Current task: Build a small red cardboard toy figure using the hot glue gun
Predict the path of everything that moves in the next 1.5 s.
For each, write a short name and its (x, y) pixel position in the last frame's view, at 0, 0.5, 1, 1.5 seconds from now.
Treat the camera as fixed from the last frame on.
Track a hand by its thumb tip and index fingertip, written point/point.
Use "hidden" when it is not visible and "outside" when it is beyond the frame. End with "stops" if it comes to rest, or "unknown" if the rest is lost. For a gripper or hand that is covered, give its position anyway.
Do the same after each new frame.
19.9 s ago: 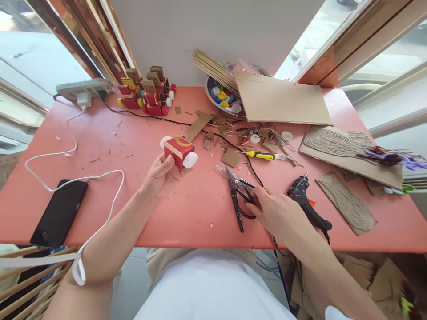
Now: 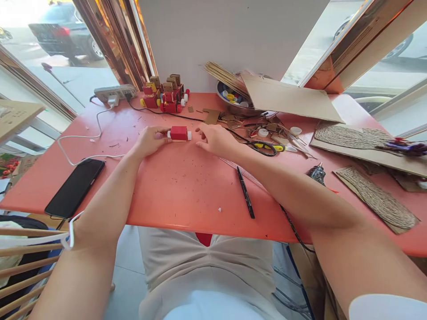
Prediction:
right hand: (198, 143)/(192, 133) (190, 138)/(186, 135) (189, 138)/(187, 136) (201, 149)/(201, 140)

